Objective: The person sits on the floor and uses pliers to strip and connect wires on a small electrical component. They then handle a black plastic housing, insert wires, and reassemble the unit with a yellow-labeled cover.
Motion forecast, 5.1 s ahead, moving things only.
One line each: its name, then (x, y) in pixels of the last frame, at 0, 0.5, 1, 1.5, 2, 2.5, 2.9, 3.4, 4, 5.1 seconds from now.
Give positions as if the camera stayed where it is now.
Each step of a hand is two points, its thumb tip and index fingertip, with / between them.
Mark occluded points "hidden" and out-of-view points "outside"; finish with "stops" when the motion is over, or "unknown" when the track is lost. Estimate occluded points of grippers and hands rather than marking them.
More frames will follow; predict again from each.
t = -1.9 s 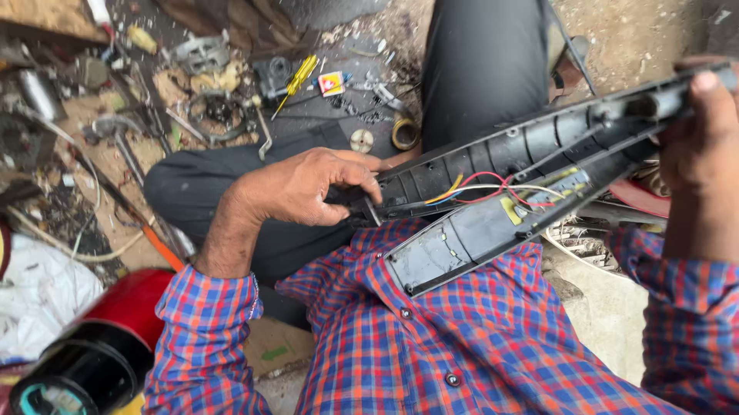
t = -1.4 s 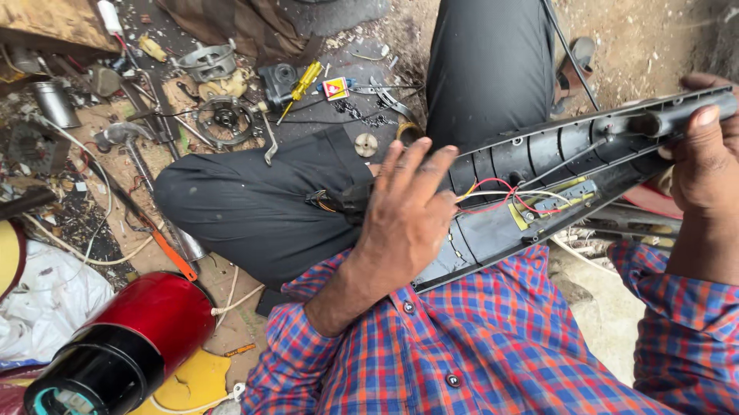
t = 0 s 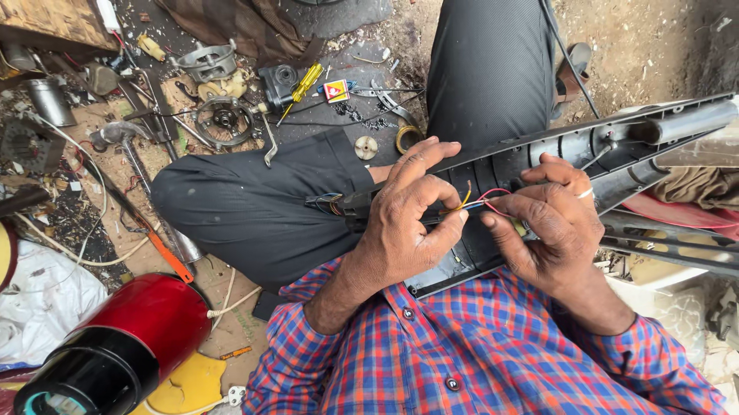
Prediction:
multicolored wire bundle: (471, 204) (469, 207) (467, 202) (471, 198) (477, 201) (487, 198) (485, 199) (482, 204) (463, 198) (479, 195)
left hand: (460, 213)/(450, 204) (462, 214)/(452, 206) (456, 209)/(447, 200) (465, 201)/(462, 193) (478, 210)/(474, 197) (485, 202)/(480, 196) (480, 199)/(475, 197) (474, 203)/(470, 200) (465, 202)/(458, 195) (480, 198)/(470, 200)
right hand: (484, 216)/(501, 201) (475, 215)/(480, 200) (528, 205)/(536, 176) (501, 216)/(491, 205) (488, 203)/(495, 192) (498, 200)/(502, 192) (513, 193)/(520, 167) (493, 198)/(496, 193) (508, 207)/(475, 188) (512, 198)/(507, 165)

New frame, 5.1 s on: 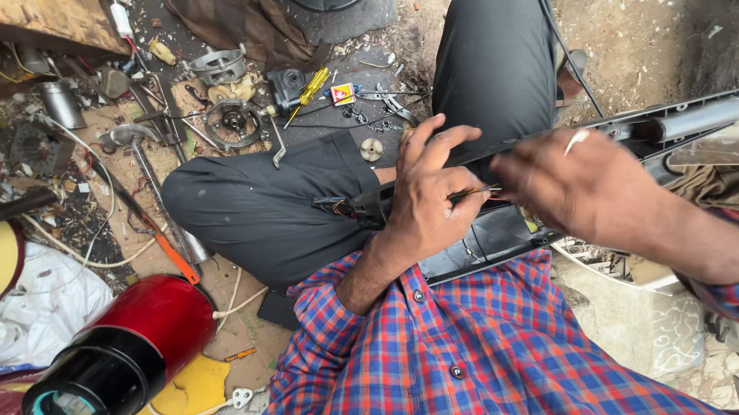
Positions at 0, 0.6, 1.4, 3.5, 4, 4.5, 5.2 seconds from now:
long black ribbed plastic housing: (543, 136) (543, 136) (543, 136) (543, 136) (424, 159) (422, 165) (486, 150)
multicolored wire bundle: (483, 189) (476, 190) (459, 196) (459, 171) (434, 171) (411, 179) (434, 167)
left hand: (483, 193)/(473, 196) (481, 195)/(470, 194) (442, 185)/(442, 183) (352, 208)/(342, 167) (344, 191)/(336, 171) (297, 204)/(292, 193) (298, 203)/(297, 195)
right hand: (515, 192)/(510, 159) (493, 197)/(487, 157) (494, 194)/(495, 181) (579, 183)/(597, 163) (469, 187)/(459, 151) (466, 163)/(474, 145) (525, 135)/(535, 128)

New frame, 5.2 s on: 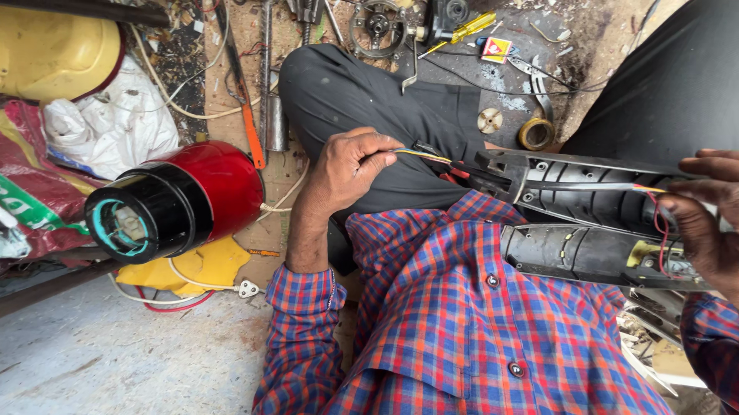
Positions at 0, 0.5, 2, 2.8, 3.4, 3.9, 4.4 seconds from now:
long black ribbed plastic housing: (647, 196) (670, 200) (651, 200) (605, 193) (610, 197) (616, 198) (629, 205)
multicolored wire bundle: (560, 186) (568, 188) (568, 187) (545, 185) (541, 184) (544, 186) (557, 188)
metal motor bracket with cream gearbox: hidden hidden outside outside (478, 35) (503, 10) (472, 14)
left hand: (395, 155)/(397, 147) (387, 150)/(390, 141) outside (404, 34)/outside (414, 41)/(432, 9) (471, 68)/(477, 63) (435, 32)/(434, 10)
right hand: (664, 197)/(679, 194) (685, 203)/(705, 201) (694, 207)/(713, 199) (634, 202)/(650, 194) (650, 204)/(653, 203) (652, 224)/(661, 216) (667, 224)/(678, 220)

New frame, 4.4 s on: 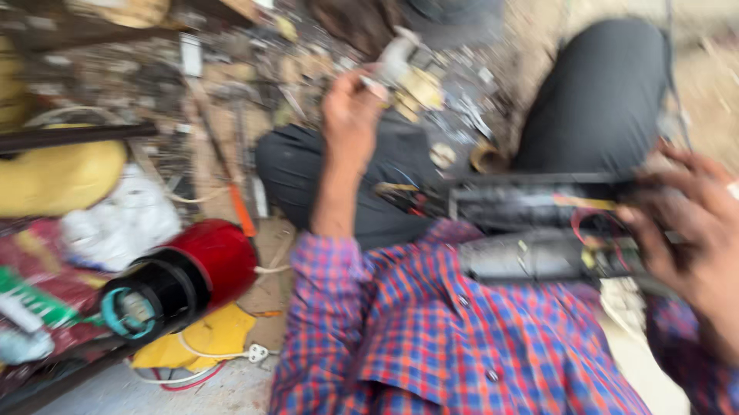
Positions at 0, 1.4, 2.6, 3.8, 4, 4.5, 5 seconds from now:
long black ribbed plastic housing: (589, 202) (626, 204) (625, 192) (577, 197) (543, 192) (535, 188) (610, 165)
multicolored wire bundle: (520, 198) (574, 215) (575, 217) (519, 210) (477, 200) (489, 205) (414, 192)
metal motor bracket with cream gearbox: (406, 71) (409, 97) stops
left hand: (380, 90)/(376, 74) (567, 202)/(564, 203) (572, 219)/(562, 208) (390, 220)/(384, 175) (412, 196)/(414, 171) (396, 203)/(397, 191) (402, 199)/(403, 179)
right hand: (623, 212)/(631, 206) (670, 245)/(686, 235) (595, 223)/(603, 211) (603, 224)/(619, 203) (545, 219)/(542, 195) (547, 205)/(548, 179) (425, 199)/(421, 187)

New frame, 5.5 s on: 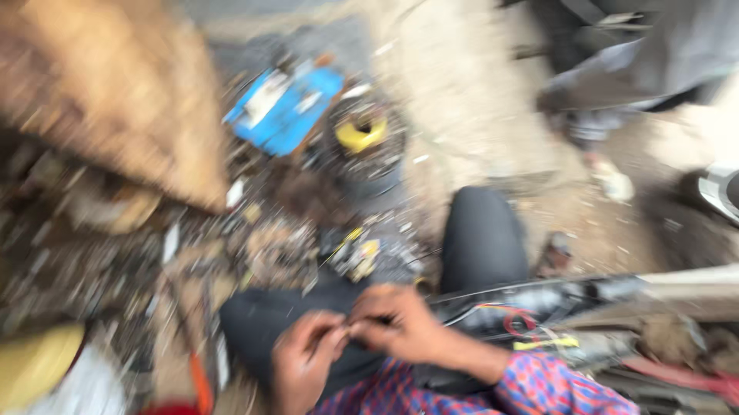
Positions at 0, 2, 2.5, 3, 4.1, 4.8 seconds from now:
multicolored wire bundle: (349, 327) hidden hidden (459, 292) (363, 303) (352, 320)

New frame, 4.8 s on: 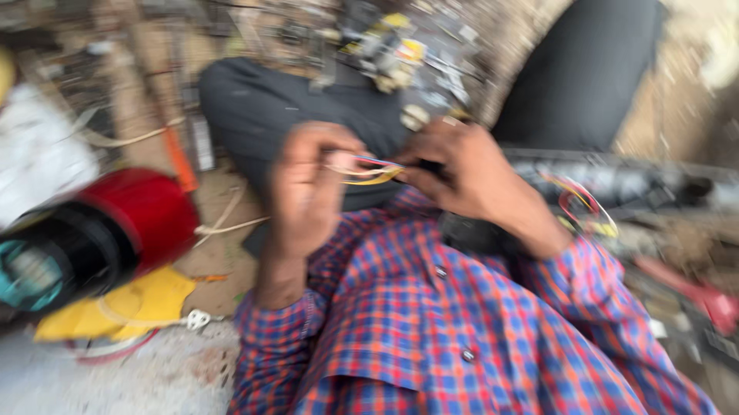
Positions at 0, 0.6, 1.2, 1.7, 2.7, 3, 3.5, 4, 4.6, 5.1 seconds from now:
black cover with yellow label: (589, 231) (589, 231) (589, 231) (589, 231) (589, 231) (538, 236) (553, 234) (543, 256) (606, 237) (613, 229)
multicolored wire bundle: (381, 171) (383, 169) (369, 156) (360, 152) (397, 164) (420, 176) stops
left hand: (343, 153)/(346, 144) (372, 183)/(377, 154) (350, 157)/(356, 144) (355, 161)/(348, 132) (257, 138)/(318, 131) (284, 181)/(266, 146) (436, 251)/(455, 235) (422, 247)/(423, 219) (422, 200)/(407, 208) (435, 213)/(407, 221)
right hand: (402, 179)/(400, 161) (400, 178)/(394, 160) (378, 166)/(372, 145) (373, 162)/(367, 146) (728, 246)/outside (657, 256)/(638, 232) (654, 246)/(666, 237) (680, 278)/(671, 267) outside outside

